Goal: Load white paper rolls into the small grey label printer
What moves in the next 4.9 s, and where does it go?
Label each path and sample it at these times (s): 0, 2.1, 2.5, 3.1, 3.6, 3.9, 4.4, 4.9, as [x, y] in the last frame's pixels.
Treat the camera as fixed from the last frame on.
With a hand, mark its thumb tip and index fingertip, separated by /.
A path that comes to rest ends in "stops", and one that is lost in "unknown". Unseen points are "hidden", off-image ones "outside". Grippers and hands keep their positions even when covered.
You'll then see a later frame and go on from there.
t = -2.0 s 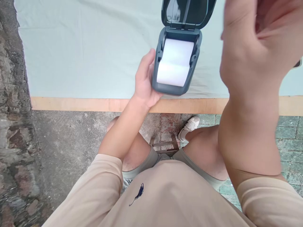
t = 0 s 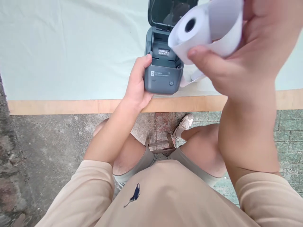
small grey label printer: [164, 63] [163, 71] [164, 67] [164, 68] [166, 67] [165, 67] [165, 69] [169, 73]
white paper roll with small core: [192, 35] [158, 71] [160, 74] [159, 87] [161, 87] [164, 62] [168, 59] [175, 67]
left hand: [148, 55]/[164, 57] [154, 79]/[157, 64] [155, 81]/[161, 62] [149, 57]/[164, 52] [145, 55]/[162, 67] [138, 53]/[159, 58] [153, 60]/[166, 61] [163, 67]/[169, 65]
right hand: [187, 57]/[198, 17] [173, 121]/[165, 120] unknown

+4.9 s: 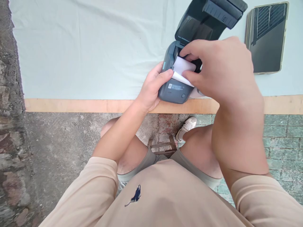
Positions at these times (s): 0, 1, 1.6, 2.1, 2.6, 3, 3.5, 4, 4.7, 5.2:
small grey label printer: [177, 74] [174, 69] [172, 66] [173, 67] [174, 66] [172, 70] [174, 67] [175, 68] [172, 65] [175, 70]
white paper roll with small core: [183, 69] hidden [228, 48] [233, 56] stops
white paper roll with wide black core: [210, 76] [210, 76] [210, 76] [210, 76] [210, 77] [186, 66] [175, 65] [172, 88] [169, 84] [175, 67]
left hand: [172, 69]/[178, 67] [161, 62]/[174, 64] [158, 60]/[176, 58] [159, 59]/[176, 57] [161, 60]/[175, 62] [171, 66]/[175, 65] [171, 71]/[172, 62] [154, 62]/[168, 72] [151, 57]/[167, 61] [157, 58]/[173, 59]

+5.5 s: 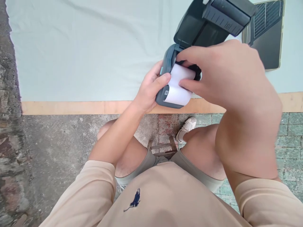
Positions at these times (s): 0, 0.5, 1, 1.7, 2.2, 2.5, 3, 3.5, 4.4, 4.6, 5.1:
small grey label printer: [176, 77] [171, 66] [173, 67] [174, 66] [173, 67] [177, 65] [175, 66] [176, 65] [172, 66] stops
white paper roll with small core: [232, 52] [232, 52] [232, 52] [232, 52] [232, 52] [232, 52] [232, 52] [212, 57] [175, 68] [176, 68] [171, 68]
white paper roll with wide black core: [181, 79] [270, 31] [235, 88] [238, 82] [235, 89] stops
left hand: [168, 71]/[176, 60] [156, 55]/[174, 56] [159, 54]/[175, 57] [158, 53]/[176, 53] [153, 54]/[174, 55] [158, 51]/[174, 57] [159, 56]/[176, 55] [159, 57]/[174, 59] [163, 61]/[170, 57] [170, 73]/[171, 59] [162, 63]/[169, 60]
right hand: [177, 81]/[185, 71] [286, 67]/outside [233, 93]/[238, 78] [228, 92]/[247, 75] [250, 92]/[261, 72] [267, 89]/[280, 68] [239, 65]/[229, 36] unknown

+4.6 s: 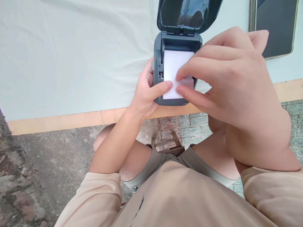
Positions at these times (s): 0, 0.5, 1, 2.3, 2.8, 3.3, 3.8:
small grey label printer: [176, 68] [173, 69] [180, 68] [178, 69] [186, 80] [184, 80] [178, 71]
white paper roll with small core: [178, 69] [173, 72] [179, 84] [172, 79] [188, 78] [194, 74] [252, 44]
left hand: [172, 77]/[170, 59] [160, 65]/[167, 59] [174, 83]/[174, 61] [148, 59]/[167, 61] [182, 79]/[187, 61] [181, 83]/[180, 55] [169, 62]/[179, 50]
right hand: [183, 90]/[185, 84] [187, 97]/[183, 87] unknown

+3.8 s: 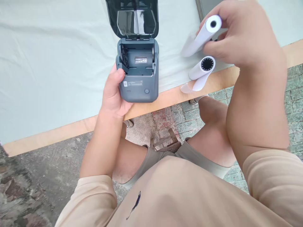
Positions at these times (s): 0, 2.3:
white paper roll with small core: [205, 34] [190, 44]
white paper roll with wide black core: [201, 69] [146, 91]
left hand: [123, 65]/[134, 52] [115, 72]/[133, 57]
right hand: [217, 38]/[206, 24] [142, 53]/[141, 31]

